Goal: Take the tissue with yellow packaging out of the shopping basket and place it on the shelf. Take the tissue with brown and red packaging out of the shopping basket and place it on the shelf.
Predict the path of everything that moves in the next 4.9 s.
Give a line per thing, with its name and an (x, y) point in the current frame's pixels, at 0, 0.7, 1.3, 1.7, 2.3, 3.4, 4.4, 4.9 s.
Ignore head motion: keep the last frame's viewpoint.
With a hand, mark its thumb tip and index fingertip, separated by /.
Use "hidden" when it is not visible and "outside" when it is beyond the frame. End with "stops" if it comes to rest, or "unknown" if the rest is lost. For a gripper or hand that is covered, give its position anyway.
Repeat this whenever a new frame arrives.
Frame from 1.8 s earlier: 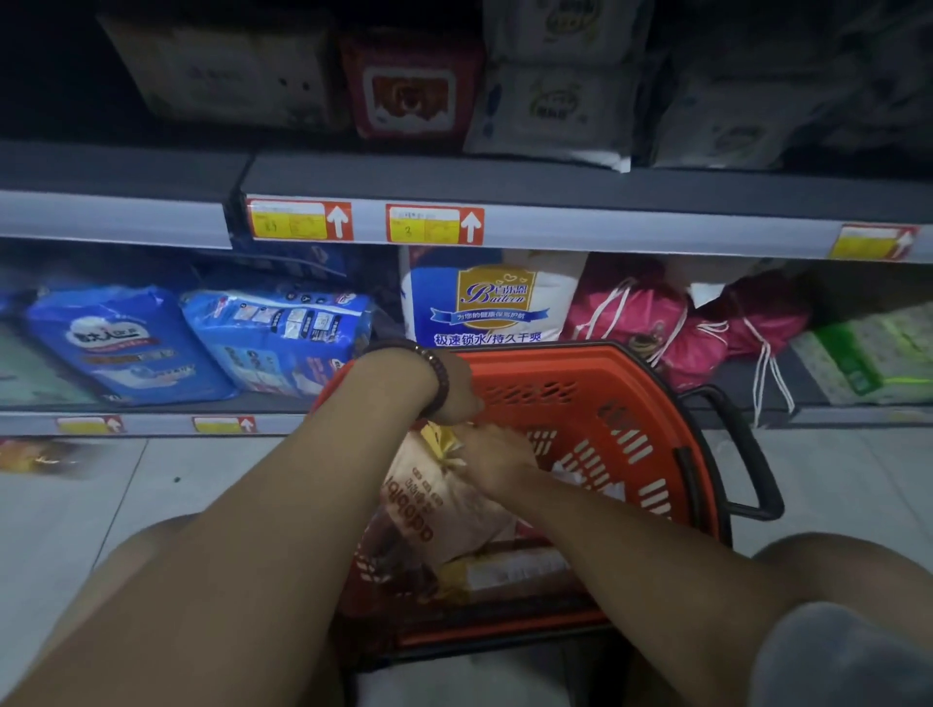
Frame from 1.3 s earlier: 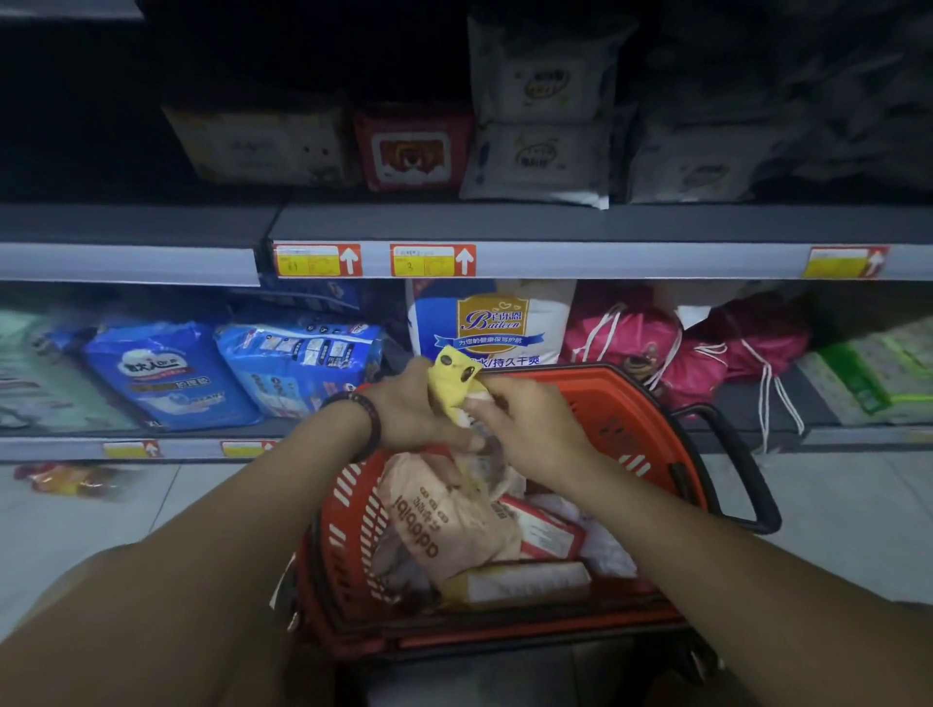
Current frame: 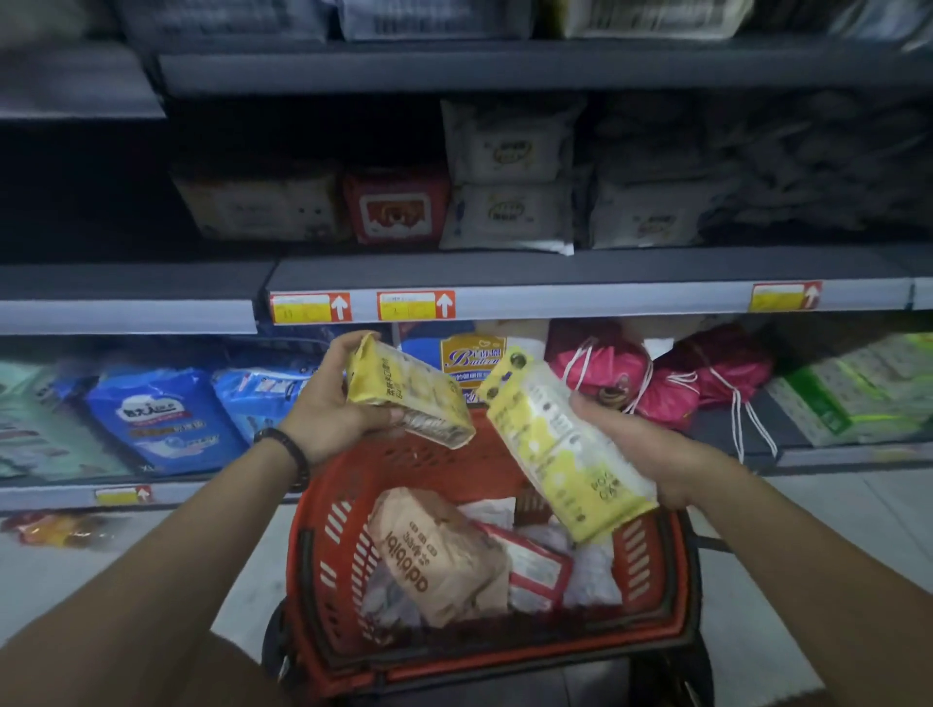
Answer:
yellow tissue pack: (408, 391) (463, 409) (477, 397) (482, 370) (592, 216) outside hidden hidden
yellow tissue pack: (569, 449) (542, 382) (499, 332) (521, 306) (670, 104) outside hidden hidden
left hand: (406, 418)/(387, 339) (457, 338)/(461, 347) (446, 307)/(422, 301) (433, 283)/(459, 291) (631, 142)/(626, 12) outside (436, 499)/(436, 494) (439, 444)/(433, 448)
right hand: (568, 399)/(539, 446) (556, 364)/(532, 352) (544, 343)/(555, 310) (541, 351)/(607, 277) (763, 110)/(805, 58) outside (505, 509)/(513, 500) (431, 576)/(457, 516)

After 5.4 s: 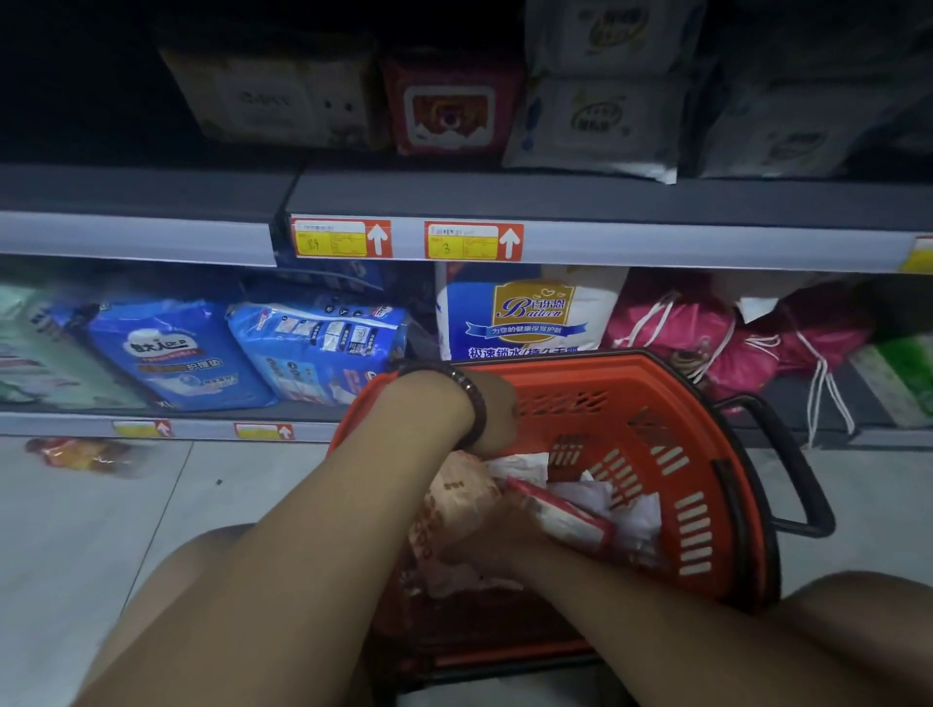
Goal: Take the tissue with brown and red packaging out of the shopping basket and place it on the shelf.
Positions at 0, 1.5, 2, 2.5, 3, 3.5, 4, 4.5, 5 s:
brown adobibi tissue pack: (458, 507) (419, 261) (216, 93) (211, 135) (210, 146) stops
red tissue pack: (561, 516) (561, 516) (561, 516) (561, 516) (561, 516) (545, 531) (546, 530) (582, 418) (545, 340)
left hand: (504, 416)/(497, 416) (307, 245)/(315, 266) (157, 138)/(99, 99) (163, 186)/(87, 146) (502, 384)/(476, 375) (551, 480)/(537, 449) (511, 456)/(485, 434) (547, 497)/(498, 405) (515, 293)/(529, 318)
right hand: (433, 553)/(484, 510) (488, 315)/(521, 279) (317, 165)/(327, 80) (328, 199)/(316, 120) (612, 510)/(621, 511) (567, 565)/(561, 496) (544, 565)/(547, 491) (581, 445)/(606, 412) (604, 302)/(576, 309)

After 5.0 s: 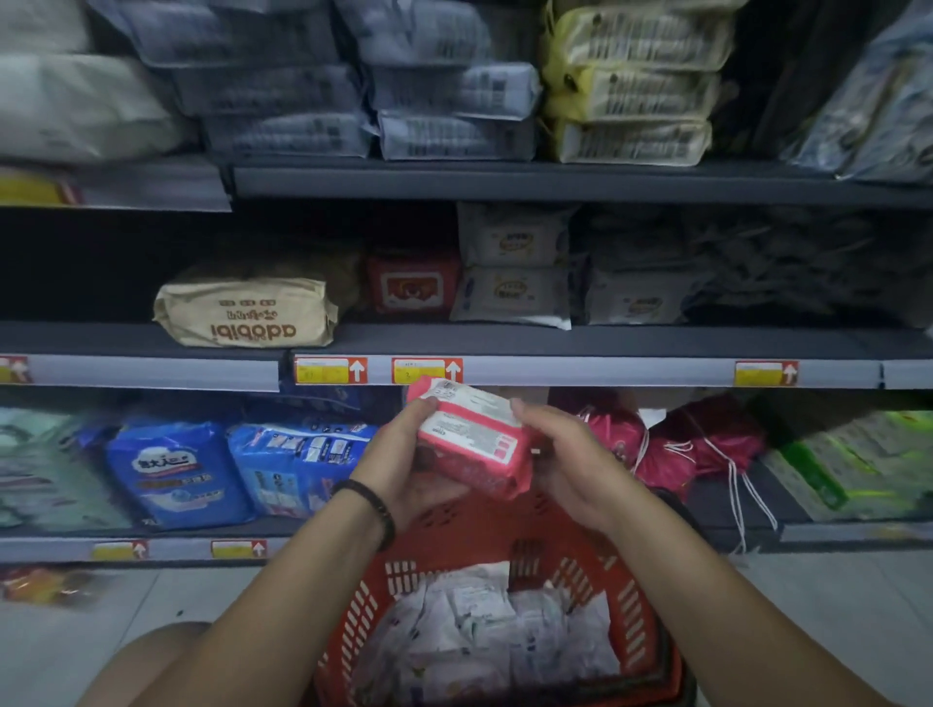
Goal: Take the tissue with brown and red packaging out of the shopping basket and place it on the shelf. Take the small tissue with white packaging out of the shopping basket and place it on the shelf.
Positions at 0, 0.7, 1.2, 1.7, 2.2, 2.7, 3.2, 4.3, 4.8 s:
red tissue pack: (472, 436) (416, 307) (398, 315) stops
small white tissue pack: hidden hidden hidden hidden hidden (405, 614) (387, 622) (378, 476) (465, 450)
small white tissue pack: hidden hidden hidden hidden hidden (467, 586) (455, 583) (505, 487) (540, 437)
left hand: (445, 401)/(459, 419) (379, 297)/(362, 296) (394, 342)/(351, 289) (401, 373)/(363, 308) (457, 576)/(454, 557) (444, 560)/(431, 549) (434, 611)/(429, 558) (390, 484)/(374, 454) (496, 420)/(491, 425)
right hand: (504, 406)/(493, 413) (442, 357)/(477, 295) (427, 357)/(449, 290) (411, 371)/(440, 293) (510, 522)/(512, 520) (584, 651)/(566, 600) (459, 612)/(432, 561) (504, 468)/(499, 486) (557, 422)/(539, 420)

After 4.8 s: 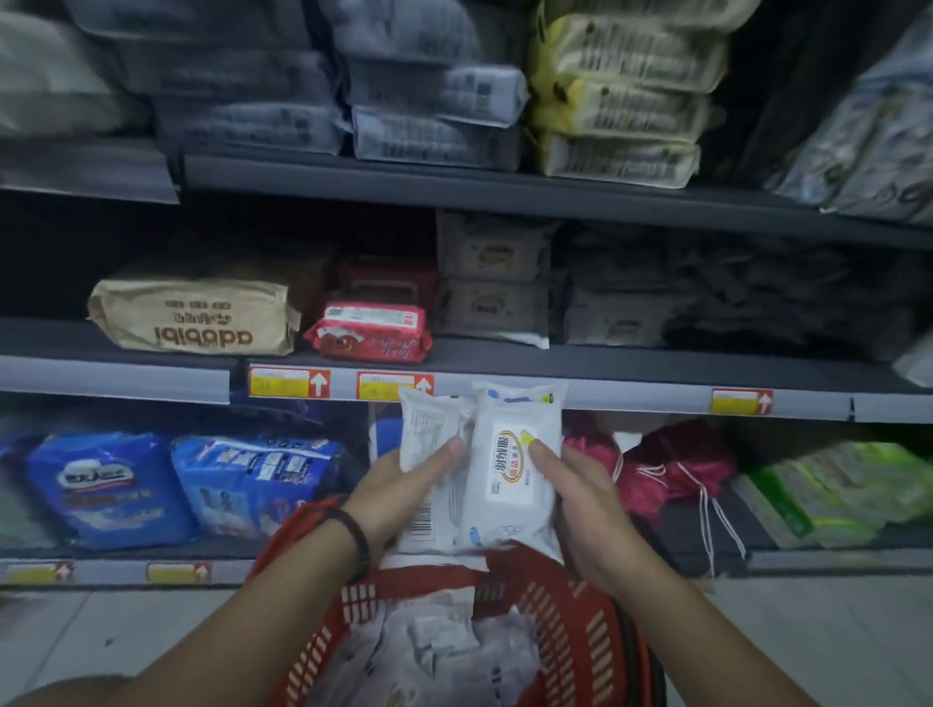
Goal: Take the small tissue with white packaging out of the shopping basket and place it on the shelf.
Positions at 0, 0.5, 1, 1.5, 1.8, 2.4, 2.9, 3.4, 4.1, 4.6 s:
small white tissue pack: (430, 478) (444, 453) (419, 412) (478, 411) (448, 404) (433, 388) (385, 353) (363, 340) (362, 335) (498, 323)
small white tissue pack: (512, 466) (531, 452) (543, 429) (559, 399) (555, 398) (533, 389) (481, 393) (516, 357) (478, 325) hidden
left hand: (464, 447)/(460, 450) (485, 461)/(476, 431) (430, 420)/(433, 396) (450, 442)/(472, 386) (451, 428)/(388, 335) (402, 381)/(392, 350) (391, 366)/(372, 340) (362, 362)/(335, 325) (360, 359)/(344, 322) (482, 338)/(474, 301)
right hand: (530, 450)/(511, 446) (505, 509)/(536, 392) (530, 420)/(562, 429) (560, 400)/(514, 390) (566, 397)/(519, 372) (548, 388)/(510, 373) (485, 412)/(483, 379) (487, 372)/(553, 353) (464, 316)/(528, 318) (529, 344)/(539, 316)

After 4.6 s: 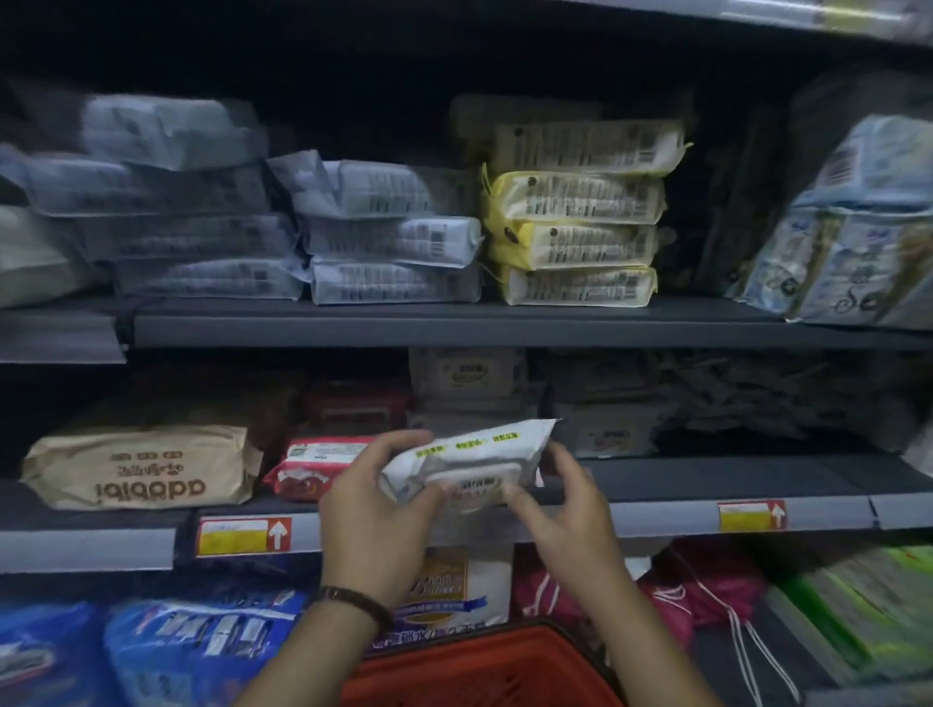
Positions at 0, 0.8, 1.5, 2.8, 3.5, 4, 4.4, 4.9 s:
small white tissue pack: hidden hidden hidden outside outside outside (516, 656) (503, 608)
small white tissue pack: hidden hidden hidden outside outside (408, 683) (399, 612) (387, 592)
left hand: (452, 483)/(440, 445) (500, 531)/(489, 457) outside outside outside (417, 696)/(422, 663) (396, 613)/(419, 608) (438, 638)/(431, 602)
right hand: (506, 483)/(515, 447) (500, 500)/(505, 474) (483, 680)/(485, 680) outside outside (567, 640)/(543, 644) (573, 580)/(552, 585) (509, 573)/(510, 561)

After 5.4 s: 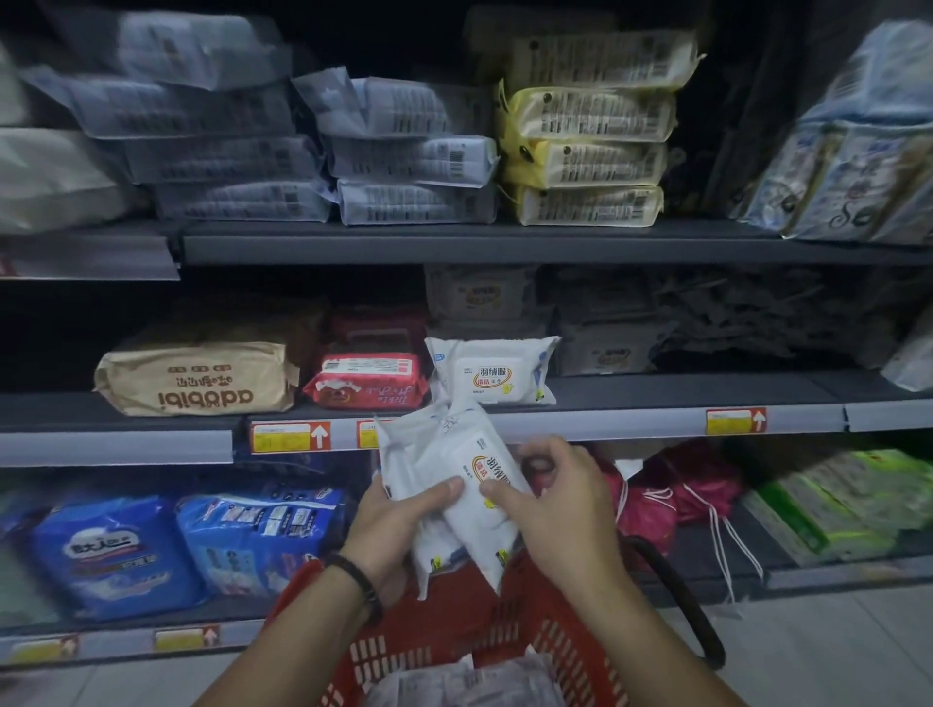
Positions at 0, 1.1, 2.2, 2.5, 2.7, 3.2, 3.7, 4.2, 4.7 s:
small white tissue pack: (483, 485) (523, 463) (616, 366) (637, 360) hidden hidden hidden hidden hidden
small white tissue pack: (415, 481) (460, 475) (555, 422) (602, 400) (635, 380) (636, 360) (627, 367) stops
left hand: (462, 489)/(448, 460) (493, 489)/(468, 445) (544, 426)/(538, 407) (586, 409)/(572, 385) (618, 386)/(604, 367) (652, 408)/(649, 356) (637, 442)/(635, 366) (626, 492)/(622, 462) (440, 685)/(425, 662)
right hand: (485, 483)/(517, 456) (500, 473)/(544, 437) (614, 355)/(648, 340) (678, 363)/(675, 378) (675, 376)/(662, 378) (666, 351)/(665, 344) (666, 373)/(673, 358) (670, 390)/(673, 388) (496, 706)/(498, 672)

